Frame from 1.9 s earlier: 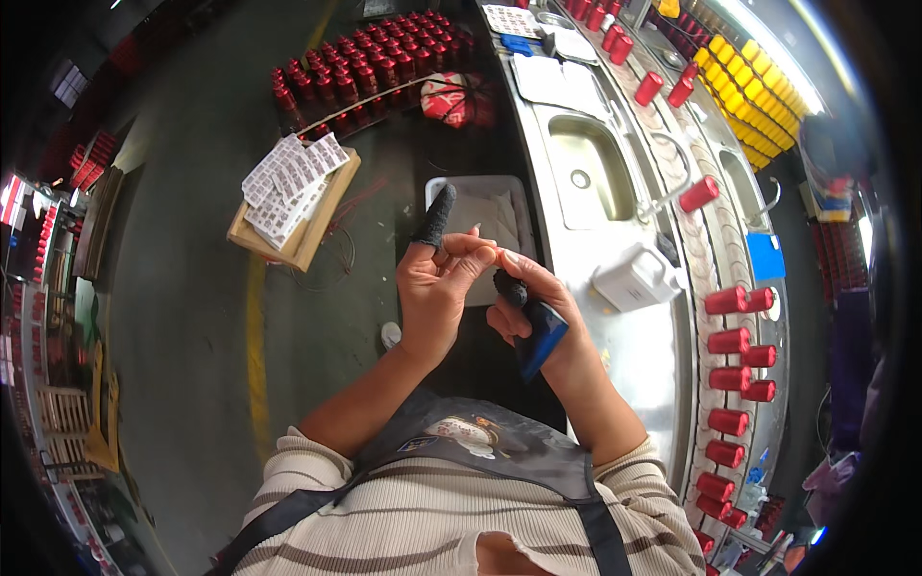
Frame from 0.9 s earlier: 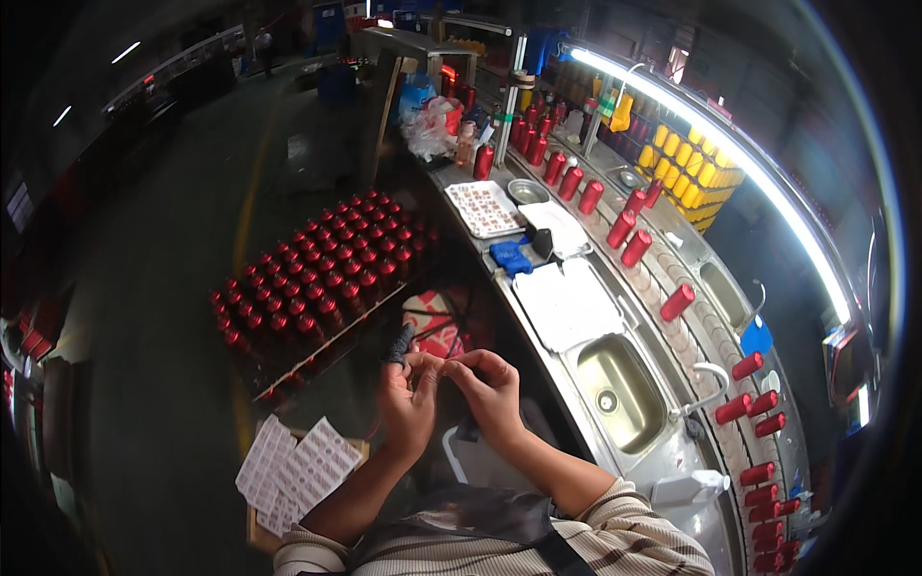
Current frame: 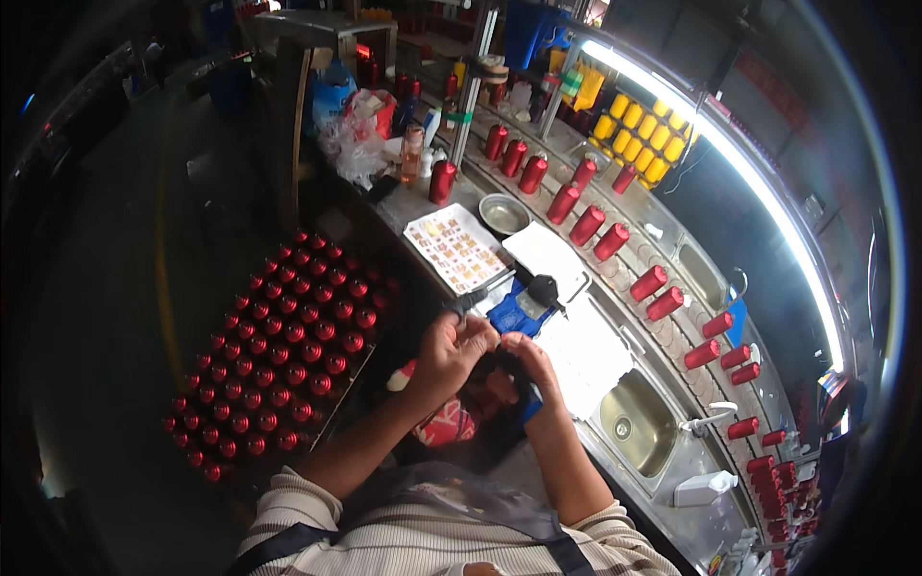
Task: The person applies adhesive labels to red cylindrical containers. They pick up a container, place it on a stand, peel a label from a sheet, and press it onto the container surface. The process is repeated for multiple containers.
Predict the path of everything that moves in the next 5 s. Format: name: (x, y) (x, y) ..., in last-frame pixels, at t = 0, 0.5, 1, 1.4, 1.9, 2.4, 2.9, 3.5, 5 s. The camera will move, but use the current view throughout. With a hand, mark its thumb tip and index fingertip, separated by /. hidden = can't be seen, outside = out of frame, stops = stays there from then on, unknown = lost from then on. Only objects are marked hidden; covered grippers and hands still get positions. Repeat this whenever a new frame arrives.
blue plastic scraper: (530, 403) (556, 365) (562, 382) (514, 367) (499, 358) (484, 357) (476, 357) (505, 329) (506, 319)
left hand: (490, 334)/(488, 331) (458, 246)/(455, 246) (495, 149)/(489, 147) (473, 96)/(463, 96) (503, 85)/(497, 76) (501, 82)/(499, 77) (501, 90)/(500, 74) (481, 100)/(485, 104) (501, 297)/(514, 307)
right hand: (516, 338)/(505, 346) (552, 318)/(548, 331) (575, 352)/(571, 359) (524, 342)/(522, 345) (515, 336)/(512, 340) (503, 334)/(502, 337) (495, 335)/(494, 337) (518, 306)/(516, 311) (510, 303)/(509, 302)

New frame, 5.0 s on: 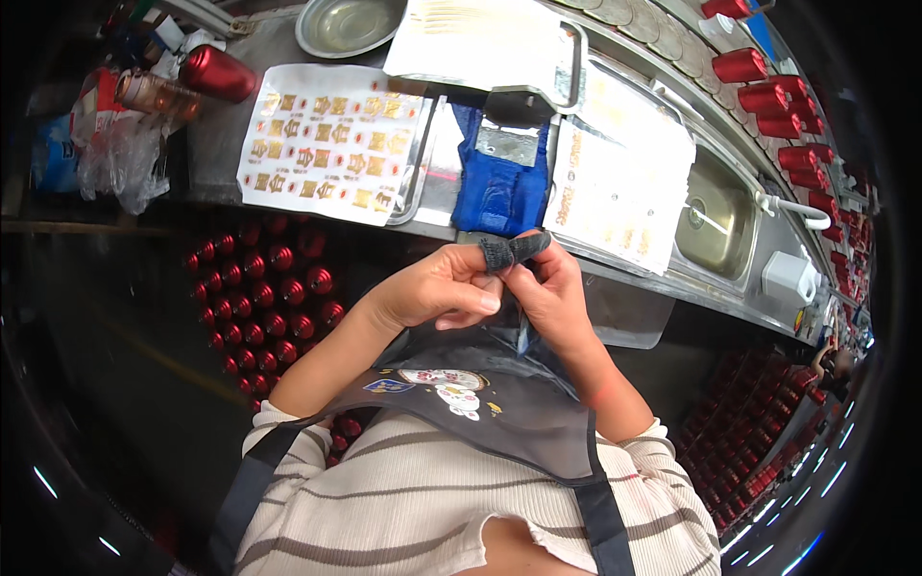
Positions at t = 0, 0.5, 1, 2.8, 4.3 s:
blue plastic scraper: (524, 331) (577, 320) (573, 304) hidden (570, 223)
left hand: (486, 301)/(523, 277) (521, 283)/(524, 259) (530, 314)/(550, 304) (482, 226)/(483, 221) (224, 43)/(182, 66)
right hand: (505, 261)/(500, 257) (536, 264)/(528, 272) (546, 246)/(547, 250) (495, 233)/(496, 230) (582, 212)/(578, 190)

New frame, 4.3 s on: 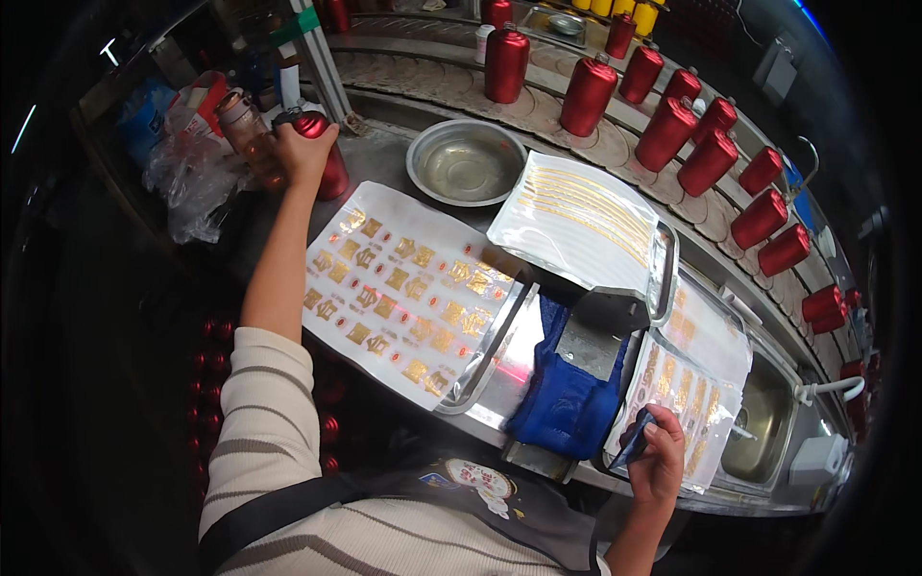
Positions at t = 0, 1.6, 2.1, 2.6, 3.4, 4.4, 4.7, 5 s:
blue plastic scraper: (631, 444) (690, 425) (755, 273) (767, 266) hidden (669, 470) (658, 458) (686, 506)
red metallic bottle: (323, 158) (592, 379) stops
red metallic bottle: (506, 65) (506, 65) (680, 164) (551, 94) (338, 141) stops
red metallic bottle: (586, 95) (586, 95) (586, 95) (770, 236) (610, 210) (279, 194) (292, 196) (292, 196)
left hand: (338, 127)/(291, 124) (713, 133)/(673, 99) (702, 130)/(686, 129) (555, 38)/(549, 39) (439, 136)/(403, 74) (295, 173)/(253, 174) (504, 166)/(477, 158) (508, 156)/(478, 132)
right hand: (647, 432)/(646, 408) (697, 378)/(714, 351) (762, 233)/(790, 232) (767, 225)/(788, 234) (639, 212)/(663, 143) (680, 411)/(684, 390) (665, 404)/(671, 379) (713, 453)/(719, 437)

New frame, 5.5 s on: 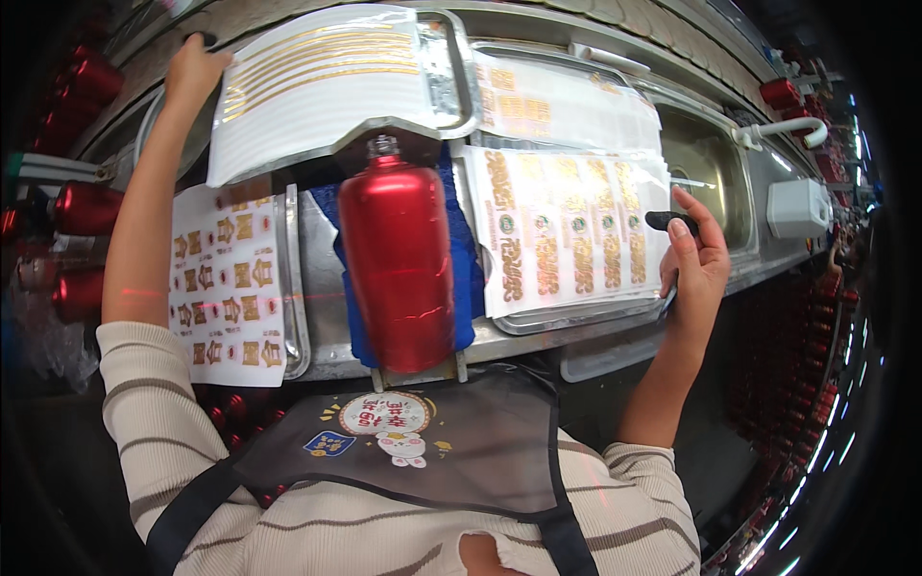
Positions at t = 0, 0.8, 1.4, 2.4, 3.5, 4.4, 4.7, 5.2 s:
blue plastic scraper: (668, 300) (562, 389) (496, 373) (498, 381) (494, 368) (506, 370) stops
red metallic bottle: (398, 262) (398, 262) (398, 262) (407, 246) (407, 239) (409, 238) stops
thin gold strip label: hidden (450, 324) (429, 317) (436, 322) (444, 308) (444, 311) (436, 311) (430, 312)
left hand: (226, 54)/(204, 46) (398, 326)/(388, 237) (393, 314)/(372, 275) (402, 314)/(363, 248) (401, 341)/(405, 323) (400, 331)/(421, 316) (419, 313)/(419, 282) (404, 342)/(382, 307)
right hand: (671, 224)/(673, 195) (502, 319)/(510, 313) (465, 313)/(476, 317) (472, 322)/(481, 328) (468, 308)/(477, 312) stops

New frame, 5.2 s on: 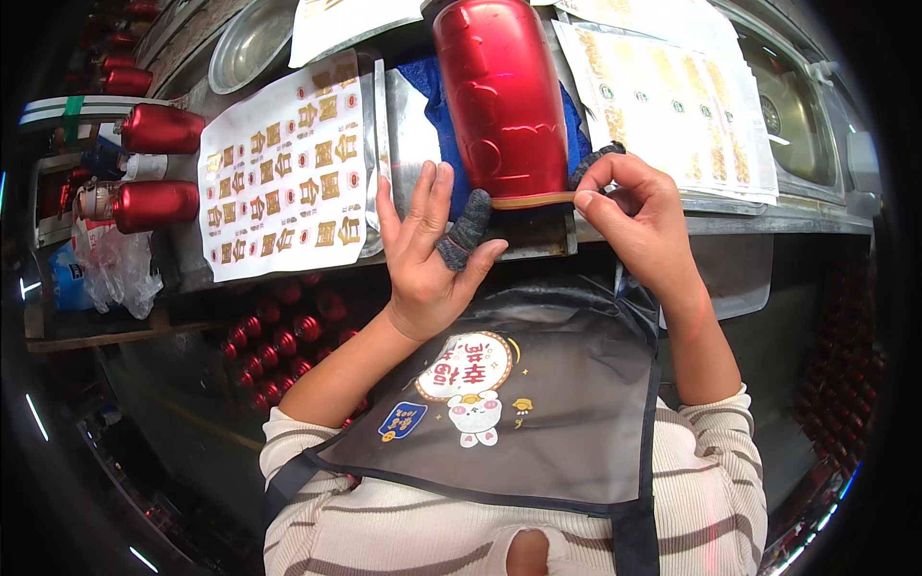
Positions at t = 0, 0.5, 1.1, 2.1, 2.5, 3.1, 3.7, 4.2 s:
blue plastic scraper: (619, 276) (615, 278) (618, 273) (614, 268) (605, 273) (609, 271) (586, 291) hidden
left hand: (498, 246)/(472, 197) (523, 204)/(522, 138) (514, 237)/(506, 203) (492, 231)/(525, 198) (513, 212)/(486, 149) (489, 230)/(509, 202) (500, 234)/(472, 173) (486, 223)/(455, 167)
right hand: (579, 196)/(586, 200) (575, 199)/(579, 197) (580, 196)/(582, 201) (574, 198)/(579, 202) (560, 198)/(571, 198) (566, 196)/(574, 199) (555, 214)/(576, 198) (506, 203)/(569, 160)

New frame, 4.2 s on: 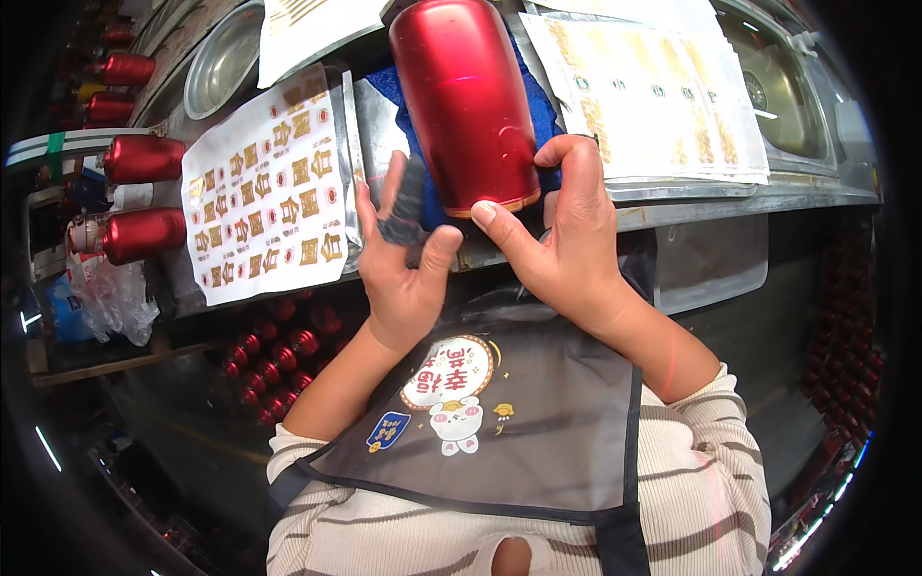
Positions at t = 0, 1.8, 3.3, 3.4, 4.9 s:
blue plastic scraper: hidden (519, 290) hidden hidden (720, 62)
red metallic bottle: (465, 107) (450, 108) (455, 94) (467, 89) (494, 102)
thin gold strip label: (501, 206) (479, 211) (497, 196) (503, 194) (521, 223)
left hand: (464, 231)/(428, 176) (465, 262)/(446, 218) (471, 200)/(400, 125) (460, 211)/(386, 135) (516, 214)/(433, 106)
right hand: (481, 209)/(544, 159) (494, 201)/(521, 158) (512, 253)/(476, 230) (492, 256)/(473, 237) outside

